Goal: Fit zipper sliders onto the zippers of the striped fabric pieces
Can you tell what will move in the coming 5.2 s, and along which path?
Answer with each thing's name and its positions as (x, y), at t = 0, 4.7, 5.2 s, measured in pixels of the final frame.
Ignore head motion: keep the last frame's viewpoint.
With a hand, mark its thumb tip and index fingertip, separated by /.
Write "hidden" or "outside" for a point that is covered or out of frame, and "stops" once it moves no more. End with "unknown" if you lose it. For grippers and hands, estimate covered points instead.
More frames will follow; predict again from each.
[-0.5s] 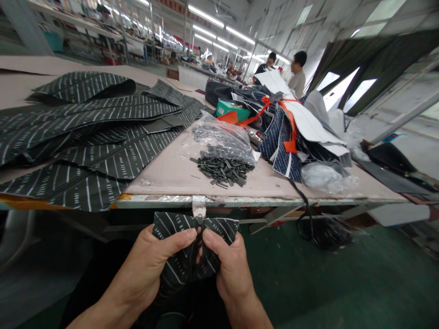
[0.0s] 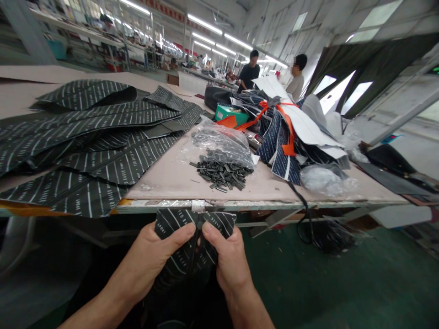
right hand: (206, 223)/(203, 225) (186, 249)/(198, 248) (178, 237)/(196, 234)

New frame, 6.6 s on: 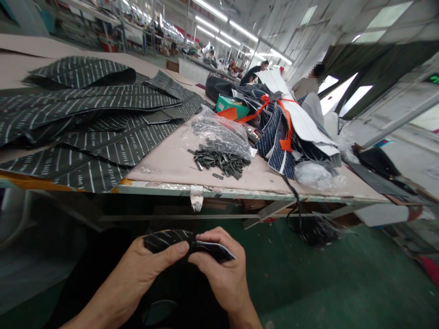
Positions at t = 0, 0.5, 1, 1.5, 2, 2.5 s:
dark striped fabric piece with zipper: (184, 247) (176, 242) (175, 240) stops
left hand: (190, 243)/(185, 251) (190, 217)/(183, 234) (193, 216)/(192, 230) (196, 215)/(197, 230) stops
right hand: (193, 248)/(194, 249) (208, 220)/(205, 240) (203, 219)/(205, 238) (203, 216)/(202, 236) stops

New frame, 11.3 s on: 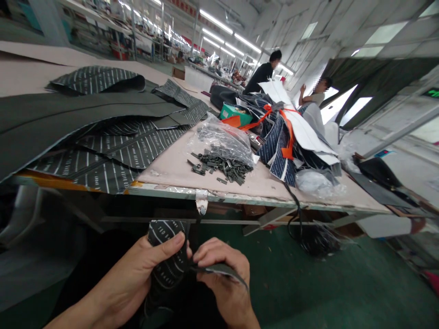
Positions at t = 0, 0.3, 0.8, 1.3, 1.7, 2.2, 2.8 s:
dark striped fabric piece with zipper: (177, 260) (181, 248) (185, 243) (185, 241) (185, 241) (186, 240) (192, 234)
left hand: (188, 233)/(186, 253) (196, 221)/(186, 245) (201, 217)/(187, 238) (201, 214)/(190, 234) (203, 215)/(192, 233) (202, 214)/(193, 234) (208, 206)/(201, 212)
right hand: (196, 270)/(198, 269) (212, 228)/(207, 252) (209, 222)/(209, 244) (208, 219)/(208, 238) (209, 217)/(208, 237) (208, 218)/(205, 237) (207, 208)/(205, 219)

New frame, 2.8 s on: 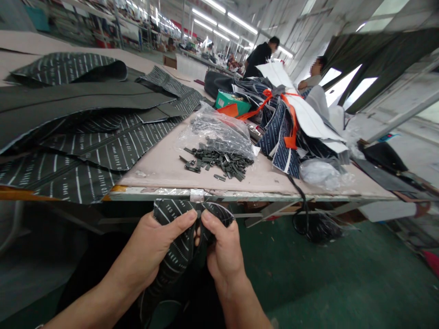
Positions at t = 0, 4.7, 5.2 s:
right hand: (202, 212)/(201, 224) (196, 219)/(198, 223) (194, 217)/(198, 227)

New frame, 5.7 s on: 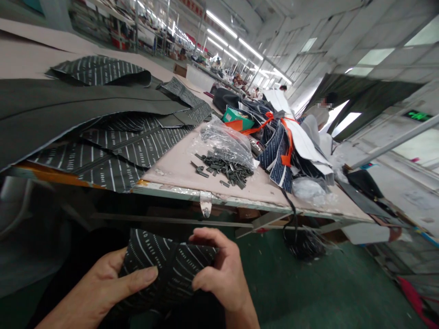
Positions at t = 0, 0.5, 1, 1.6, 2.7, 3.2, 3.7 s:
dark striped fabric piece with zipper: (168, 271) (175, 272) (183, 258) (188, 242) (200, 230) (197, 244) (199, 250)
left hand: (162, 269)/(163, 264) (197, 243)/(185, 255) (201, 231)/(193, 248) (206, 219)/(200, 237) (208, 210)/(200, 221) unknown
right hand: (188, 265)/(195, 237) (196, 278)/(183, 279) (212, 255)/(211, 255) (215, 221)/(211, 241) (213, 211)/(208, 221) (215, 234)/(206, 236) (215, 231)/(213, 243)

